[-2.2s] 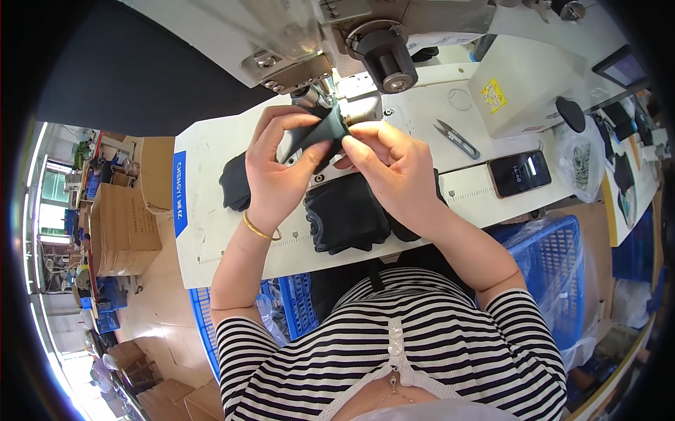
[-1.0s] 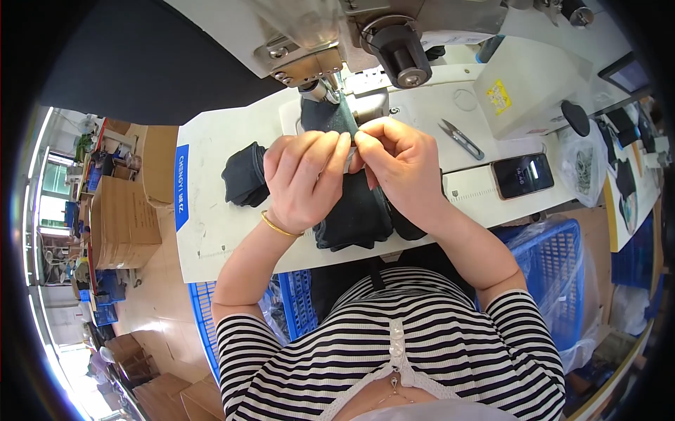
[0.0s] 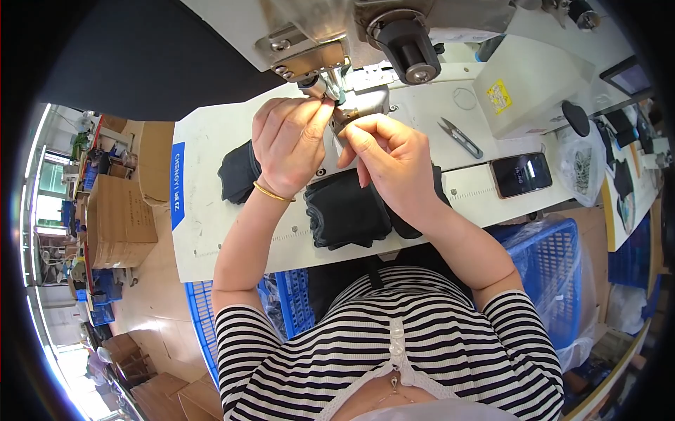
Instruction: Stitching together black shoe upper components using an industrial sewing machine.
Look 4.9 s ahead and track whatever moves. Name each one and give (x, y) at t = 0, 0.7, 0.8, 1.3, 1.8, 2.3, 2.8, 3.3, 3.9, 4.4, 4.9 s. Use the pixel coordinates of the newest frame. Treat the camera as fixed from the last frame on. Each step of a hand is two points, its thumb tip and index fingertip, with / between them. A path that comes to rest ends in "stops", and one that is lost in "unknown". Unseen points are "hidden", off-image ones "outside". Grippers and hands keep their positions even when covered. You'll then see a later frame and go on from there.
dark green-black shoe upper piece: (325, 100) (327, 101) (326, 101) (325, 107) (241, 155) (240, 173) stops
dark green-black shoe upper piece: (347, 208) (347, 208) (347, 208) (347, 208) (347, 208) (347, 208) (356, 203) (362, 198) (366, 200) (371, 199) (355, 187)
black shoe lining piece: (407, 224) (407, 224) (407, 224) (407, 224) (407, 224) (407, 224) (406, 178) (392, 203) (386, 205) (387, 204) hidden
left hand: (319, 120)/(327, 100) (320, 112)/(326, 97) (320, 110)/(326, 97) (319, 112)/(321, 98) (228, 159)/(230, 134) (358, 192)/(351, 167) (356, 202)/(358, 191) unknown
right hand: (352, 131)/(344, 141) (349, 142)/(343, 154) (350, 143)/(345, 153) (374, 153)/(367, 159) (419, 185)/(436, 159) (427, 180)/(430, 160) (433, 154)/(437, 148) (394, 181)/(392, 168) (388, 180)/(390, 170) (389, 178)/(390, 167) (390, 196)/(394, 180)

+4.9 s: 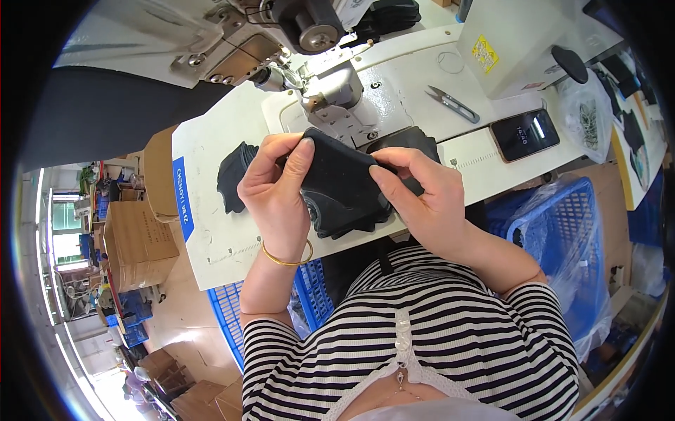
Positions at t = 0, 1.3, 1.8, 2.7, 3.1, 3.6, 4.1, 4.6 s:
dark green-black shoe upper piece: (337, 174) (334, 175) (332, 175) (310, 152) (309, 144) stops
left hand: (308, 145)/(305, 138) (300, 149)/(296, 137) (303, 147)/(299, 140) (295, 101)/(296, 95) (294, 93)/(293, 90) (294, 93)/(294, 89) (286, 92)/(286, 82) (288, 94)/(286, 78)
right hand: (376, 177)/(377, 159) (376, 168)/(379, 156) (376, 174)/(370, 168) (352, 151)/(345, 146) (348, 142)/(342, 139) (354, 139)/(347, 136) (348, 139)/(341, 137) (348, 145)/(341, 140)

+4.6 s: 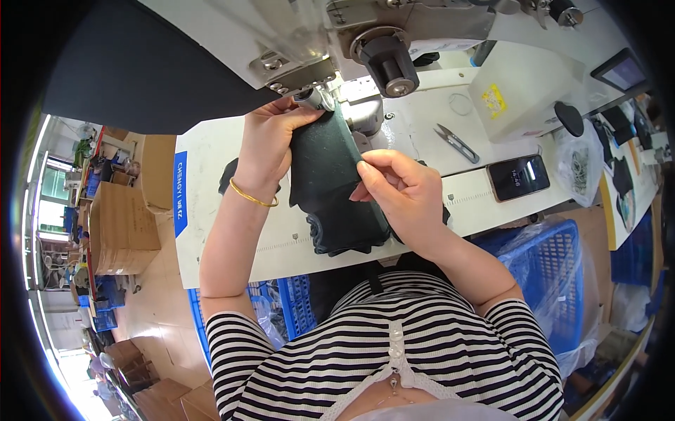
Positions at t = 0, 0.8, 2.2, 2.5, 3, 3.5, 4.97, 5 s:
dark green-black shoe upper piece: (324, 160) (312, 137) (330, 128) (328, 127) (330, 127) (327, 117) (319, 120) (318, 120)
left hand: (314, 112)/(314, 96) (298, 94)/(297, 81) (330, 160)/(346, 147) (329, 161)/(347, 149) (328, 161)/(344, 149) (322, 146)/(335, 132) (311, 115)/(316, 109) (311, 114)/(316, 109)
right hand: (364, 170)/(358, 164) (345, 143)/(340, 138) (358, 144)/(352, 154) (357, 147)/(351, 157) (359, 147)/(350, 159) (351, 134)/(344, 149) (334, 170)/(330, 180) (335, 171)/(331, 180)

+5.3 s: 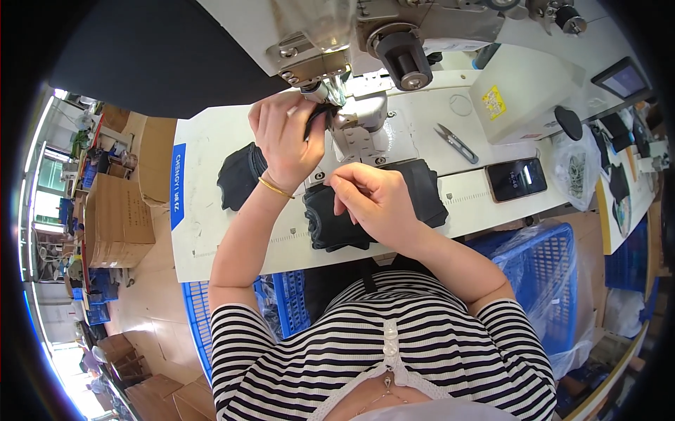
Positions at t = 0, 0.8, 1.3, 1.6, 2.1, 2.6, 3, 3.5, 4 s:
dark green-black shoe upper piece: (317, 116) (241, 175) stops
dark green-black shoe upper piece: (336, 218) (336, 218) (336, 218) (336, 218) (352, 209) (338, 190) (359, 206) (371, 202) (370, 201)
black shoe lining piece: (420, 192) (420, 192) (420, 192) (420, 192) (404, 200) (421, 167) (380, 208) (374, 212) (372, 212)
left hand: (316, 113)/(313, 103) (272, 195)/(259, 171) (354, 196)/(350, 178) (351, 195)/(351, 179) (350, 193)/(352, 184) (321, 188)/(319, 186) (357, 192)/(357, 186) (363, 186)/(362, 177) (361, 184)/(359, 176)
right hand: (335, 184)/(332, 190) (416, 184)/(429, 160) (425, 180)/(424, 162) (424, 180)/(426, 162) (424, 180)/(417, 165) (446, 157)/(446, 146) (386, 188)/(380, 177) (384, 192)/(384, 183) (381, 193)/(383, 182)

